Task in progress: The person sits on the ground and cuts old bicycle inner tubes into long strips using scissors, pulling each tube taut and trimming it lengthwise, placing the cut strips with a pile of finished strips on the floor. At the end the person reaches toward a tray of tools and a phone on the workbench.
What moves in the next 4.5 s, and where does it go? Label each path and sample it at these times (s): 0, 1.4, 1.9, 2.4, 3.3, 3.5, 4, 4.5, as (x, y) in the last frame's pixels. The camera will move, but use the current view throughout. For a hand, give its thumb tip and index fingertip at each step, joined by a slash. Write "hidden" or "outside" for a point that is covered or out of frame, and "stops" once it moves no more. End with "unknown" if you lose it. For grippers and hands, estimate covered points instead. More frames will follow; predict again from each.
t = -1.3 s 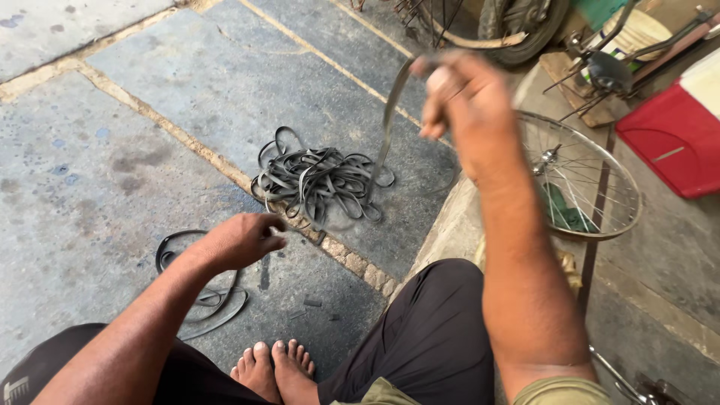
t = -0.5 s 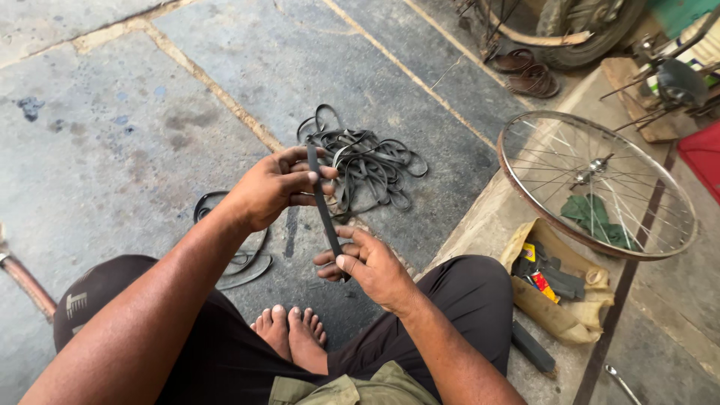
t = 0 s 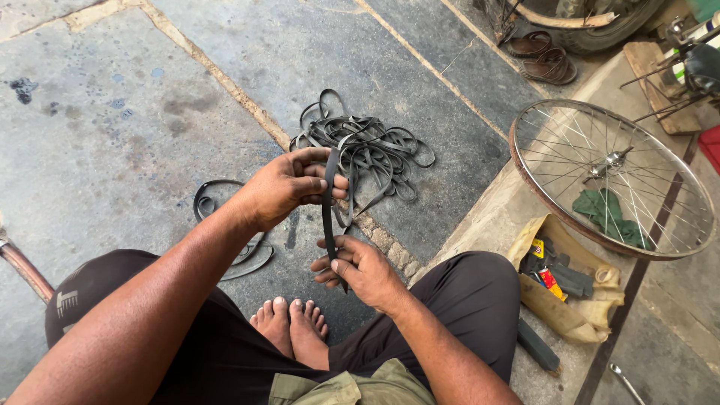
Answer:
black rubber strip loop: (327, 214) (322, 200) (341, 189) (356, 171) (373, 179) (370, 177) (418, 157) (425, 147)
left hand: (323, 182)/(333, 155) (296, 127)/(322, 113) (322, 146)/(352, 142) (333, 138)/(356, 134) (371, 172)/(371, 172) (368, 183)/(368, 186) (362, 179)/(361, 183) (367, 162)/(365, 157)
right hand: (336, 264)/(320, 245) (341, 293)/(338, 286) (334, 200)/(337, 197) (356, 185)/(352, 184) (376, 182)/(381, 154) (378, 179)/(380, 152) (500, 140)/(479, 121) (519, 139)/(491, 119)

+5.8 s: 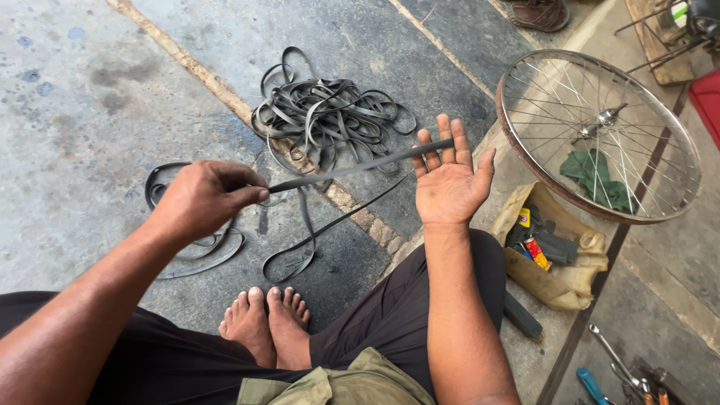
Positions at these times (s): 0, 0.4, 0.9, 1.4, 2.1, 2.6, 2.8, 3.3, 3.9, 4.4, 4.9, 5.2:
black rubber strip loop: (354, 169) (355, 177) (353, 172) (350, 173) (380, 146) (388, 148) (378, 156) (319, 194) (397, 265) (399, 250) (373, 242) (372, 243)
left hand: (261, 196)/(261, 191) (269, 213)/(272, 212) (274, 209)/(281, 202) (269, 203)/(278, 204) (267, 166)/(267, 169) (272, 164)/(271, 166) (269, 166)/(270, 170) (290, 214)/(299, 205) (393, 277)/(398, 267) (394, 261)/(397, 248) (370, 241)/(371, 231) (371, 242)/(361, 226)
right hand: (497, 150)/(455, 121) (487, 152)/(446, 121) (484, 151)/(442, 121) (479, 152)/(435, 122) (554, 143)/(504, 107) (566, 150)/(517, 113) (556, 154)/(507, 117) (371, 203)/(368, 201) (407, 250)/(387, 238) (408, 230)/(391, 213) (384, 226)/(378, 212) (378, 224)/(374, 214)

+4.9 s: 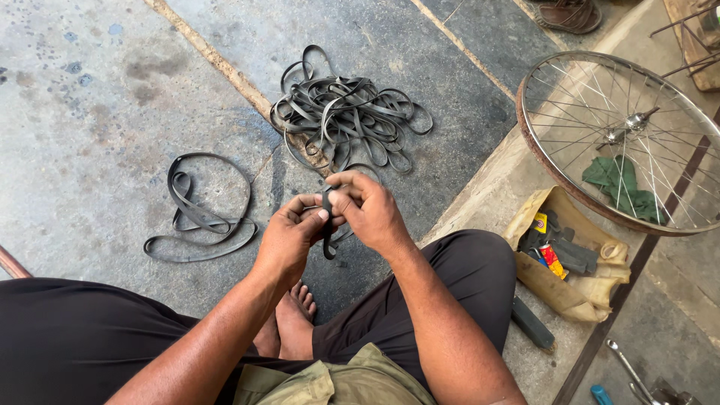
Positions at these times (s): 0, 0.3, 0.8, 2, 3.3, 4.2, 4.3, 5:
black rubber strip loop: (326, 211) (326, 213) (390, 187) (365, 197) (374, 188) (371, 185) (372, 186) (347, 204)
left hand: (323, 211)/(327, 202) (325, 212)/(319, 197) (349, 228)/(356, 221) (352, 224)/(360, 213) (346, 222)/(353, 215) (347, 223)/(351, 214) (350, 221)/(356, 215) (343, 210)/(347, 196)
right hand: (336, 195)/(332, 182) (332, 194)/(329, 184) (440, 142)/(445, 134) (385, 158)/(385, 149) (409, 149)/(408, 144) (401, 153)/(401, 147) (399, 154)/(399, 150) (360, 179)/(359, 174)

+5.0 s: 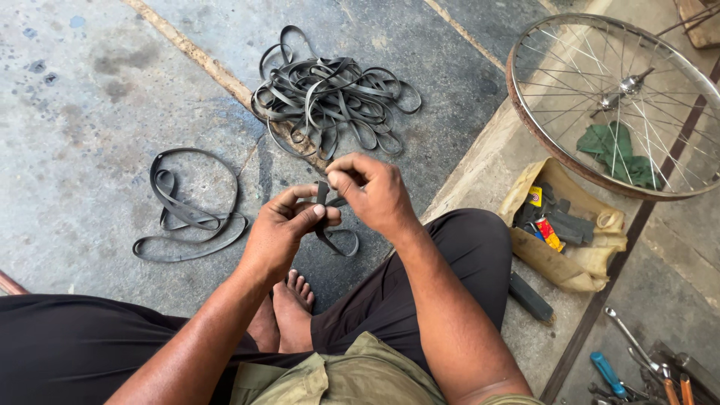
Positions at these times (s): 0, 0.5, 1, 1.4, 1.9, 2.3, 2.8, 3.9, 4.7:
black rubber strip loop: (323, 202) (314, 210) (302, 205) (277, 204) (265, 200) (282, 205) (282, 203) (347, 208) (346, 243)
left hand: (318, 208)/(323, 193) (315, 199)/(310, 188) (285, 192)/(299, 195) (267, 197)/(274, 183) (266, 198)/(270, 183) (284, 212)/(291, 192) (290, 212)/(294, 196) (315, 194)/(314, 177) (332, 241)/(337, 223)
right hand: (333, 175)/(332, 169) (314, 186)/(314, 174) (302, 207)/(292, 199) (291, 204)/(278, 196) (279, 209)/(282, 205) (295, 211)/(302, 207) (297, 212)/(302, 211) (542, 364)/(549, 347) (507, 376)/(522, 358)

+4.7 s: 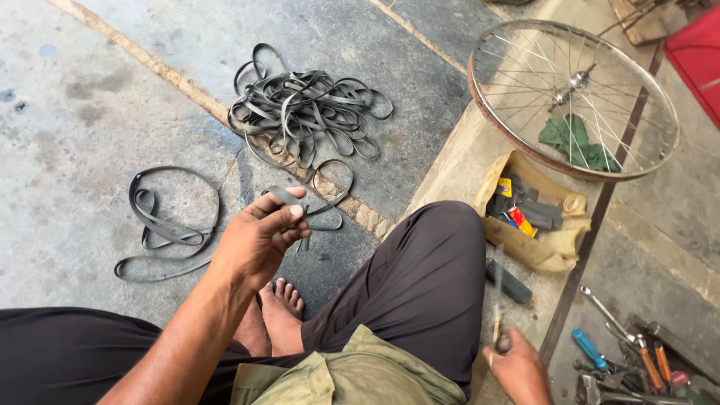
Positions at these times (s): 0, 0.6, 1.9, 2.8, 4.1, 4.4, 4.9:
black rubber strip loop: (312, 211) (289, 215) (294, 203) (294, 203) (285, 213) (283, 211) (294, 202)
large brass-handled scissors: (497, 315) (315, 270) (314, 238) (313, 241) (309, 207) (276, 260) (344, 203)
left hand: (296, 210)/(302, 194) (272, 217)/(269, 213) (286, 205)/(281, 206) (289, 206)/(282, 208) (296, 224)/(299, 231) (298, 225)/(308, 231) (279, 202)/(283, 210)
right hand: (486, 343)/(499, 324) (292, 320)/(322, 274) (299, 270)/(316, 254) (306, 268)/(317, 257) (301, 223)/(308, 195) (299, 239)/(288, 223) (317, 233)/(333, 208)

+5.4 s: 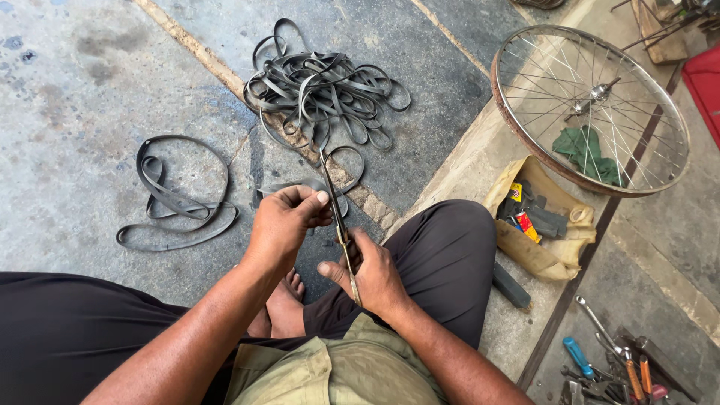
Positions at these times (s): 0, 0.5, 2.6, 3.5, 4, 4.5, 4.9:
black rubber strip loop: (331, 197) (326, 195) (282, 183) (130, 154) stops
large brass-handled scissors: (342, 234) (342, 231) (396, 182) (479, 132) (462, 70) (468, 79) (487, 112)
black rubber strip loop: hidden hidden hidden hidden (373, 46) (389, 56) (403, 88)
left hand: (322, 195)/(323, 204) (324, 195)/(324, 202) (218, 144)/(226, 143) (269, 160)/(255, 145) (373, 53)/(374, 40) (391, 65)/(388, 69) (398, 81)/(401, 81)
right hand: (319, 267)/(343, 236) (322, 260)/(342, 242) (375, 203)/(387, 189) (453, 149)/(465, 144) (447, 81)/(451, 83) (453, 88)/(458, 91) (473, 133)/(479, 123)

